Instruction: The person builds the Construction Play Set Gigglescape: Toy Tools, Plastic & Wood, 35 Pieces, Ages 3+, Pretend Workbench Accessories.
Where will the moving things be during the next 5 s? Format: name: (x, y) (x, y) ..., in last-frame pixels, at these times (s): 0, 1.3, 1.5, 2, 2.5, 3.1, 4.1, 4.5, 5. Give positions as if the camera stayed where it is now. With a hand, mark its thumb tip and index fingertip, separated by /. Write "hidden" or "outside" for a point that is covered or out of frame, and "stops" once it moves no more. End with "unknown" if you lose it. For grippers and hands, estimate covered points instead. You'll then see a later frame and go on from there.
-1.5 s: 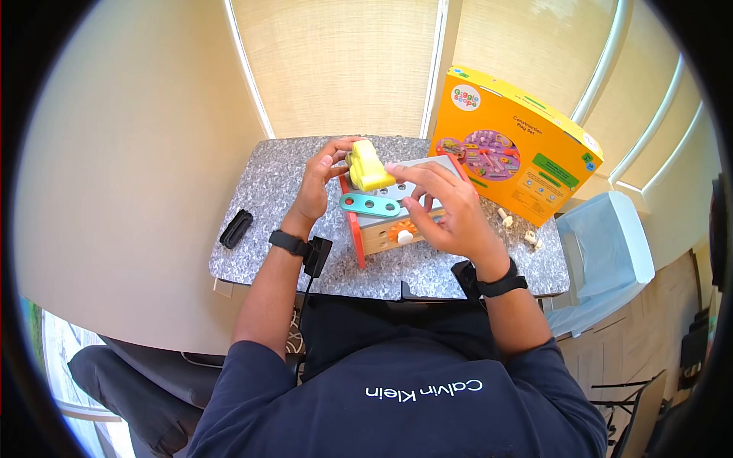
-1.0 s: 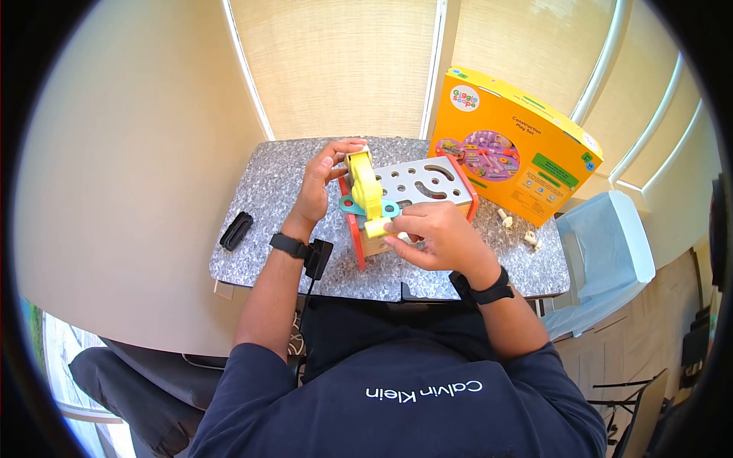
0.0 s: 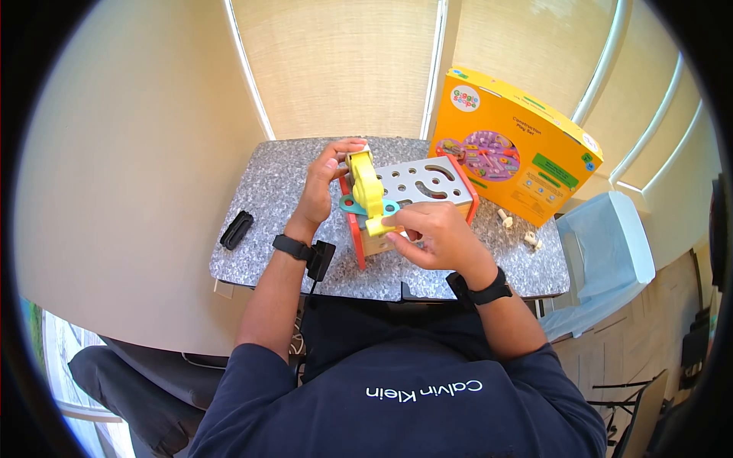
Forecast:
yellow toy circular saw: (366, 187) (367, 168) stops
left hand: (333, 152)/(361, 145) (346, 169)/(360, 141) (356, 174)/(364, 143) (360, 170)/(364, 139) (356, 171)/(365, 140) (363, 167)/(363, 137) (371, 170)/(369, 137) (370, 169)/(370, 133) (377, 165)/(373, 148)
right hand: (394, 232)/(387, 220) (401, 211)/(399, 193) (386, 222)/(382, 197) (389, 218)/(388, 192) (389, 218)/(390, 194) (390, 212)/(388, 191) (384, 211)/(389, 195) (384, 209)/(387, 194) (383, 200)/(384, 175)

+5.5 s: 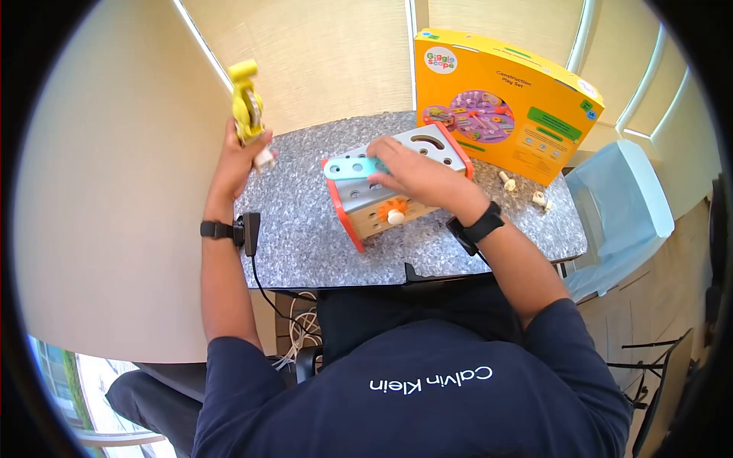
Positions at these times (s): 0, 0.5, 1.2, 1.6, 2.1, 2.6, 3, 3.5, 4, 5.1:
wooden toy workbench: (396, 183) (396, 183) (396, 183) (396, 183) (396, 183) (398, 181) (401, 181) (401, 180) (384, 167) (381, 165)
yellow toy circular saw: (249, 114) (284, 183) (276, 188) stops
teal three-hole strip: (356, 167) (481, 187) (472, 194) stops
cream toy bolt: (507, 181) (508, 182) (508, 183) (481, 129) (360, 183) (305, 187) (317, 185) hidden hidden (368, 195)
left hand: (269, 127)/(257, 111) (283, 201)/(267, 189) (325, 164)/(318, 148) (317, 173)/(313, 164) (351, 192)/(365, 175) (305, 188)/(307, 170) (315, 186)/(313, 172) (329, 182)/(320, 167) (355, 220)/(330, 175) (353, 201)/(326, 150)
right hand: (371, 178)/(372, 159) (483, 191)/(497, 188) (510, 186)/(506, 173) (482, 152)/(480, 137) (360, 212)/(359, 196) (444, 162)/(461, 133) (451, 175)/(462, 160) (454, 190)/(458, 168) (455, 183)/(454, 145) (402, 157)/(382, 127)

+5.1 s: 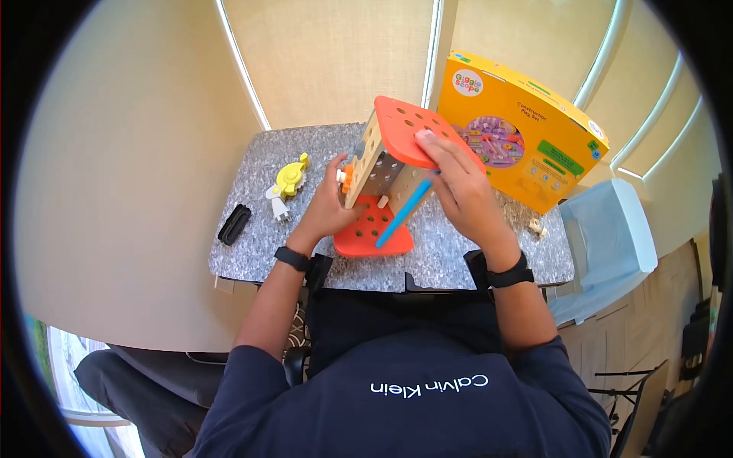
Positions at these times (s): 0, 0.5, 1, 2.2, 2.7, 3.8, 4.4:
cream toy bolt: (539, 231) (538, 224) (528, 221) (522, 228) stops
cream toy nut: (534, 226) hidden hidden (395, 212) hidden hidden hidden
left hand: (364, 206)/(345, 151) (355, 197)/(348, 158) (355, 198)/(348, 160) (359, 195)/(349, 164) (357, 198)/(346, 165) (362, 200)/(349, 166) (354, 199)/(340, 166)
right hand: (432, 170)/(421, 138) (533, 229)/(537, 214) (525, 227)/(531, 216) (403, 217)/(395, 206) (386, 204)/(385, 200) (387, 195)/(391, 196) (387, 203)/(381, 195)

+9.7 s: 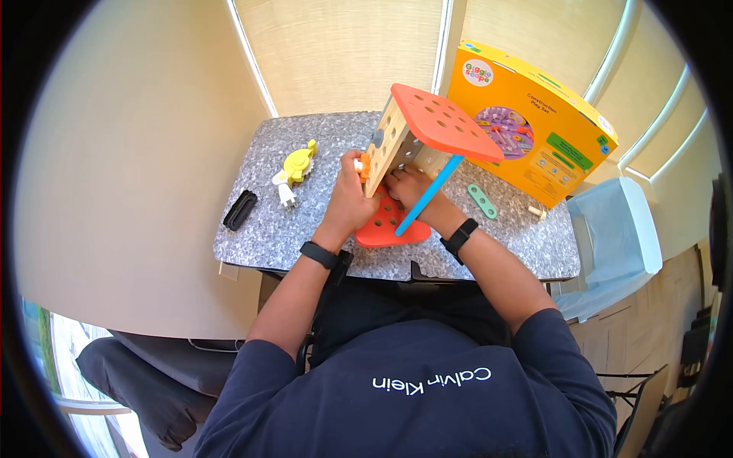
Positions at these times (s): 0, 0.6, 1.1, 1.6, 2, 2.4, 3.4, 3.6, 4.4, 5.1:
wooden toy workbench: (412, 159) (412, 160) (413, 160) (412, 161) (416, 166) (417, 167) (413, 171) (423, 180) (423, 185) (422, 186)
cream toy bolt: hidden hidden hidden hidden (402, 189) (398, 195) (339, 168) (341, 168) (349, 171) (349, 171)
cream toy bolt: (537, 213) (537, 213) (537, 213) (537, 213) (537, 213) (532, 211) (537, 187) (534, 169) (489, 175) (488, 175)
left hand: (368, 188)/(358, 152) (372, 189)/(360, 152) (372, 189)/(360, 153) (372, 186)/(360, 153) (391, 191)/(365, 144) (399, 189)/(375, 150) (399, 210)/(409, 164) (404, 216)/(419, 178) stops
right hand: (396, 189)/(392, 180) (396, 190)/(391, 182) (394, 192)/(391, 180) (397, 196)/(396, 182) (473, 207)/(464, 191) (526, 213)/(528, 200) (526, 191)/(531, 180) (523, 171)/(526, 155) (485, 165)/(479, 156) (469, 150)/(487, 146)

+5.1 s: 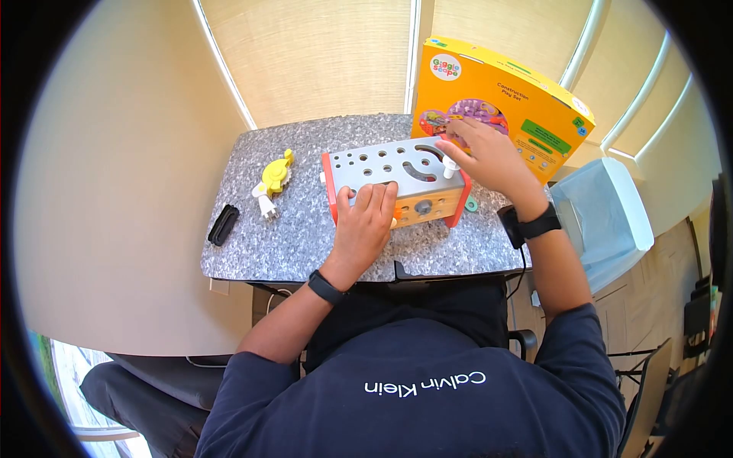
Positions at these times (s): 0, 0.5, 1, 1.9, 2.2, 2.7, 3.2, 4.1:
right hand: (438, 145)/(458, 140) (441, 158)/(460, 151) (451, 164)/(453, 154) (445, 163)/(460, 157) (443, 158)/(460, 150) (439, 157)/(456, 154) (440, 163)/(453, 154) (440, 156)/(459, 150)

